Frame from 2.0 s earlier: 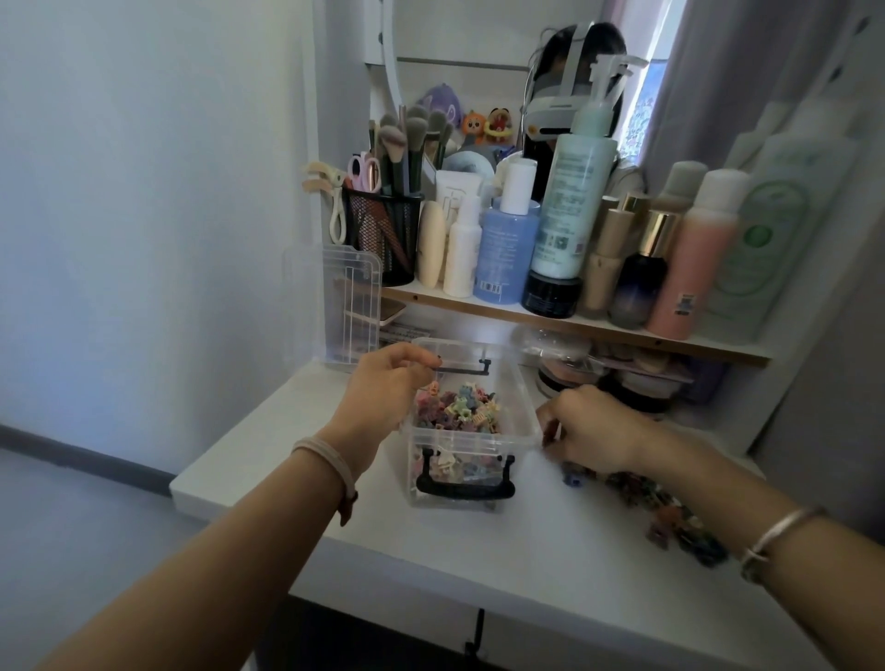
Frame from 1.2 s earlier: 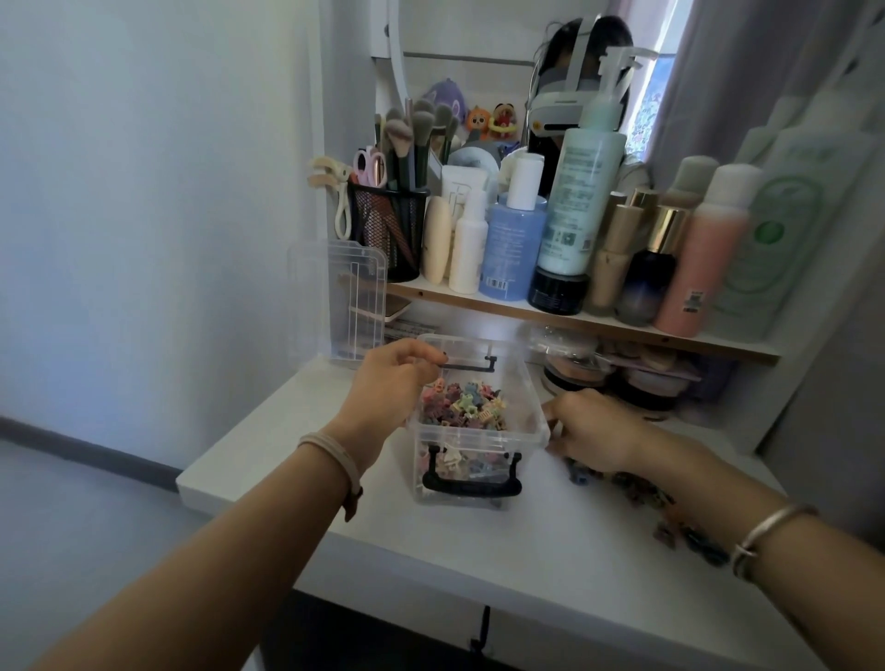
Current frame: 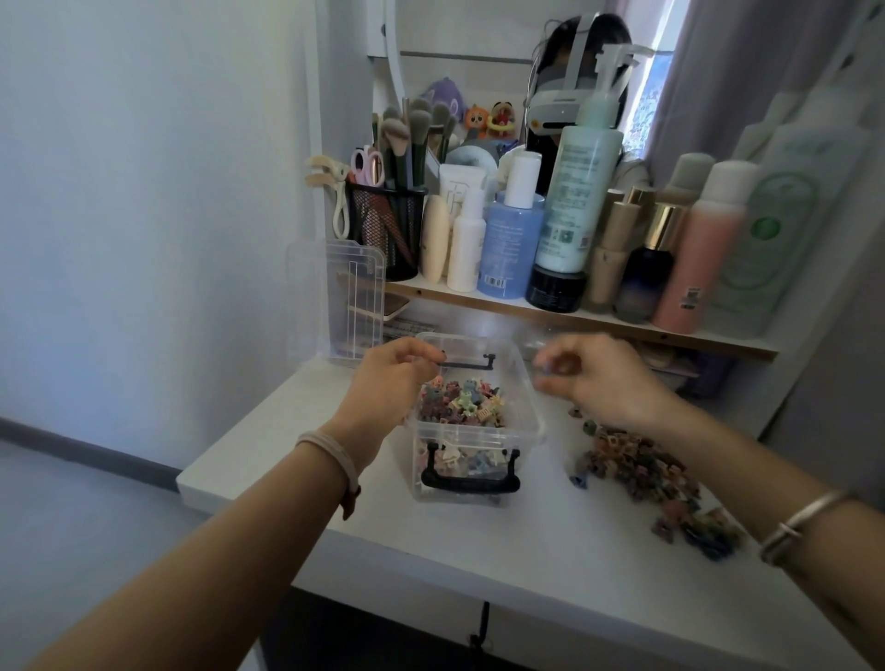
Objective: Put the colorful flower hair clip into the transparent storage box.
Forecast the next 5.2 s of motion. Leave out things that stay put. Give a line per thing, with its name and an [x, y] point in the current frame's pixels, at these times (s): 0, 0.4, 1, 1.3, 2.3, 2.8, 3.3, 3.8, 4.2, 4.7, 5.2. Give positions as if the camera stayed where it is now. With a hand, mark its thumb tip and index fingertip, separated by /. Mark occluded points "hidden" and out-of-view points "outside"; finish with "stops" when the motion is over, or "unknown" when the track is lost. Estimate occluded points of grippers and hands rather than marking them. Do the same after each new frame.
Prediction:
blue flower hair clip: [578, 480] [578, 480] [557, 435] hidden hidden hidden hidden hidden hidden hidden hidden
pink flower hair clip: hidden hidden hidden hidden hidden hidden hidden hidden [576, 452] [566, 463] [511, 354]
right hand: [525, 374]/[526, 365] [538, 374]/[521, 365] [554, 421]/[541, 421] [523, 356]/[516, 334] [528, 354]/[518, 335] [563, 393]/[541, 382] [593, 414]/[576, 409] [589, 440]/[570, 443] [494, 357]/[488, 347] [572, 463]/[554, 461] [508, 341]/[504, 334]

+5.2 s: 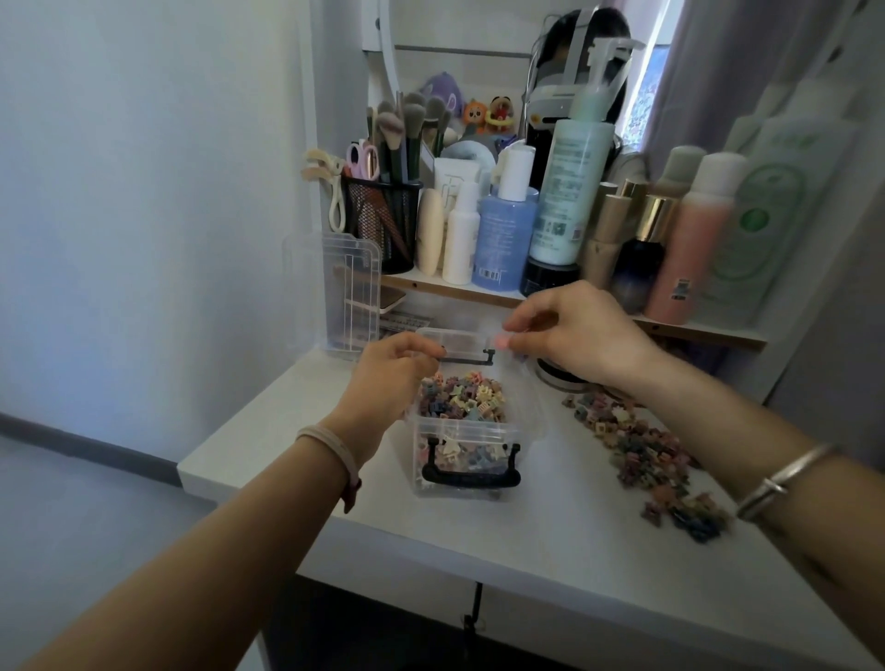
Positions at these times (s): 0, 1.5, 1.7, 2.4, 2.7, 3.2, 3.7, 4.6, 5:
left hand: [433, 358]/[446, 356] [440, 357]/[455, 354] [440, 356]/[458, 355] stops
right hand: [501, 331]/[497, 324] [587, 381]/[570, 380] [581, 390]/[581, 394] [519, 345]/[516, 334] [590, 400]/[562, 383] [578, 407]/[558, 412] [551, 383]/[537, 372] [567, 374]/[555, 378] [537, 418]/[528, 388]

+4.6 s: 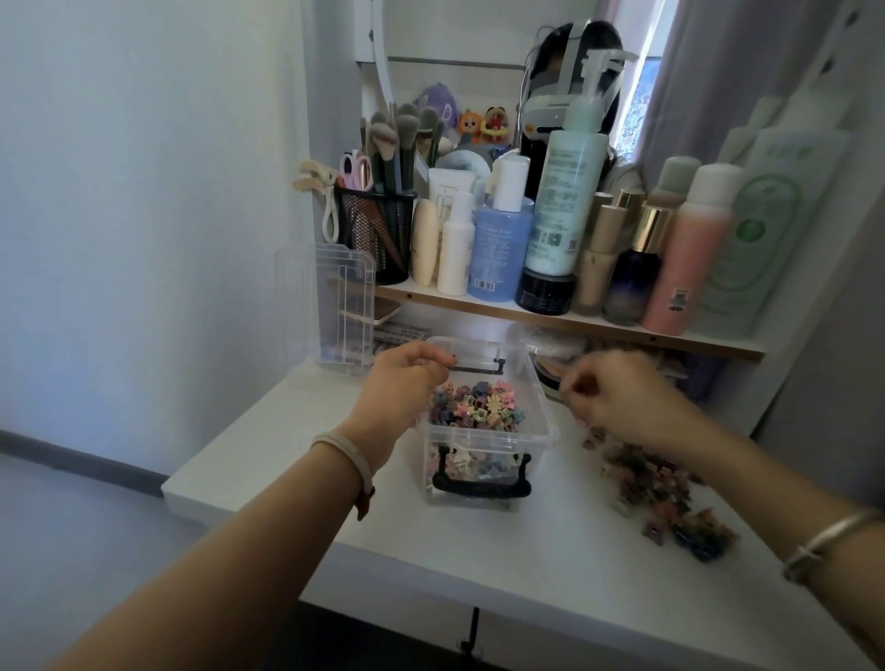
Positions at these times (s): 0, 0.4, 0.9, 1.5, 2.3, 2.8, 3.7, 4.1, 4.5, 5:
gray-blue flower hair clip: hidden [579, 490] [548, 473] hidden hidden hidden hidden hidden hidden hidden
left hand: [441, 367]/[458, 366] [441, 366]/[458, 365] [443, 366]/[458, 365] [442, 368]/[457, 365] [442, 368]/[459, 366] [452, 369]/[467, 367] [469, 365]/[488, 365] stops
right hand: [564, 387]/[551, 391] [533, 432]/[525, 400] [543, 484]/[529, 464] [540, 369]/[538, 363] [584, 426]/[568, 418] [579, 373]/[568, 362] [590, 429]/[581, 426] [555, 357]/[544, 355] [602, 424]/[584, 415] [581, 382]/[571, 379]

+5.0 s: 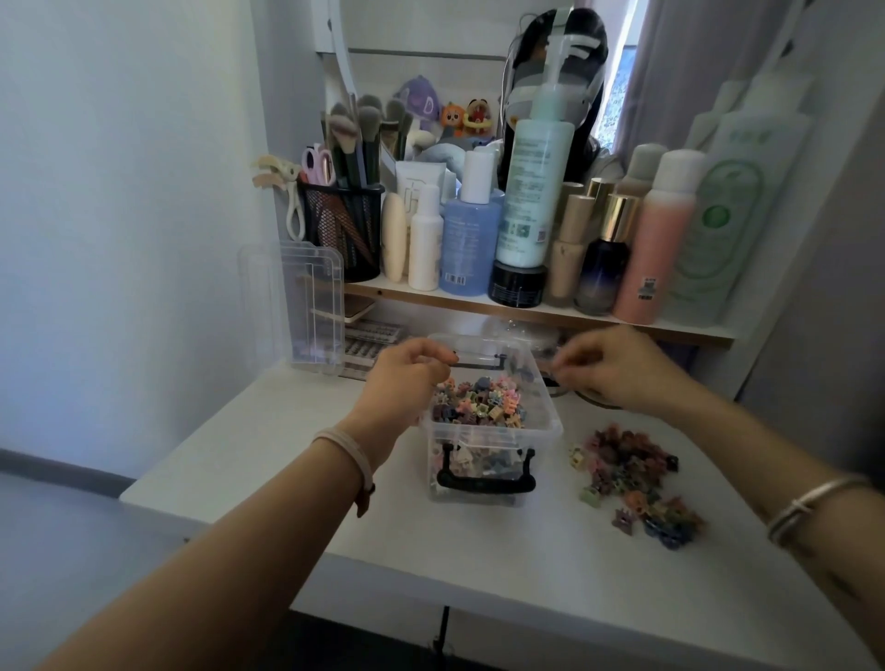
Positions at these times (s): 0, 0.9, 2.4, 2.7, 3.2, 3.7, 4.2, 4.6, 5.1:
cream flower hair clip: [577, 462] [577, 462] [577, 462] [577, 462] [577, 462] [577, 462] [577, 462] [577, 462] [517, 358]
right hand: [553, 374]/[543, 371] [577, 430]/[562, 428] [573, 437]/[554, 418] [574, 442]/[557, 433] [493, 353]/[483, 337] [563, 457]/[545, 440] [525, 330]/[513, 322] [546, 386]/[536, 386] [514, 359]/[505, 339]

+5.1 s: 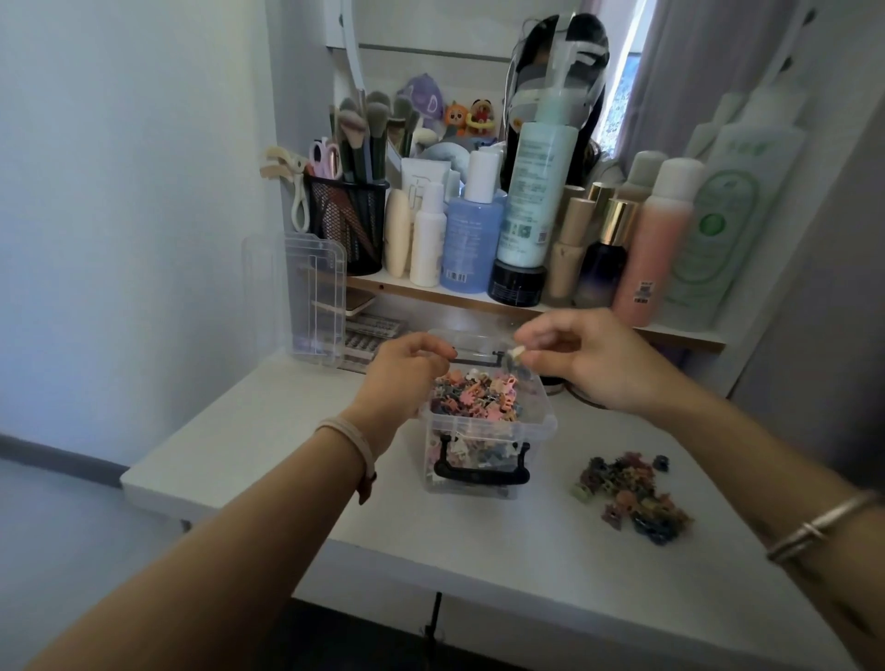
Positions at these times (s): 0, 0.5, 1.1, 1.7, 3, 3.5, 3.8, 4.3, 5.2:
dark blue flower hair clip: [661, 462] [661, 462] [661, 462] [661, 462] [661, 462] [607, 461] [567, 363] hidden hidden
right hand: [512, 356]/[504, 336] [580, 477]/[557, 455] [547, 366]/[539, 353] [591, 458]/[597, 456] [615, 437]/[641, 461] [602, 458]/[589, 451] [554, 352]/[548, 342] [565, 456]/[555, 440] [555, 455]/[550, 445]

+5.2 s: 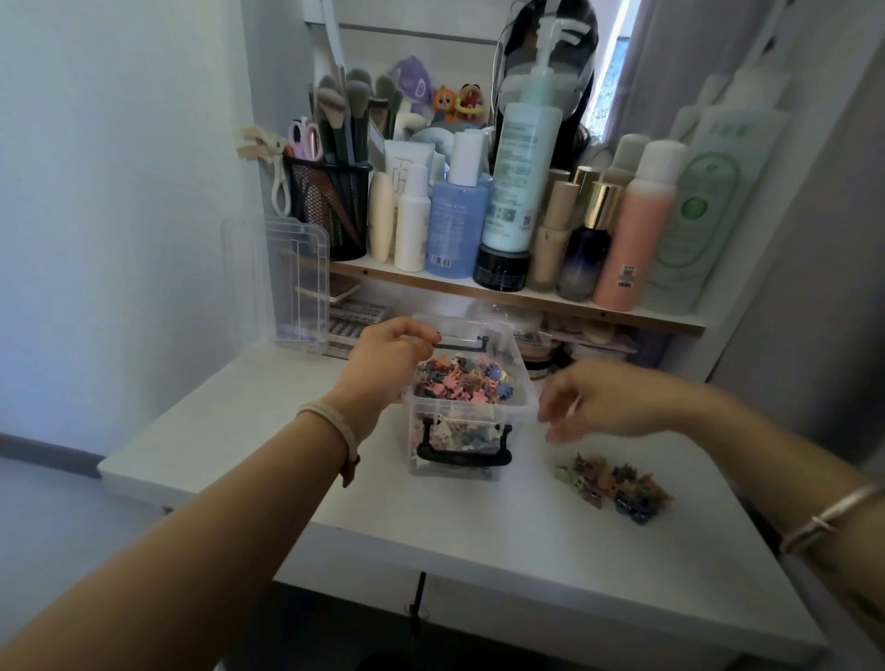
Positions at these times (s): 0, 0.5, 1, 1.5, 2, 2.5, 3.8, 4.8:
pale green flower hair clip: [564, 473] [549, 462] [518, 310] hidden hidden hidden hidden hidden
right hand: [539, 436]/[534, 427] [547, 457]/[517, 438] [509, 320]/[503, 308] [577, 503]/[543, 453] [555, 460]/[539, 457] [501, 342]/[487, 324] [566, 414]/[541, 383] [550, 367]/[540, 356]

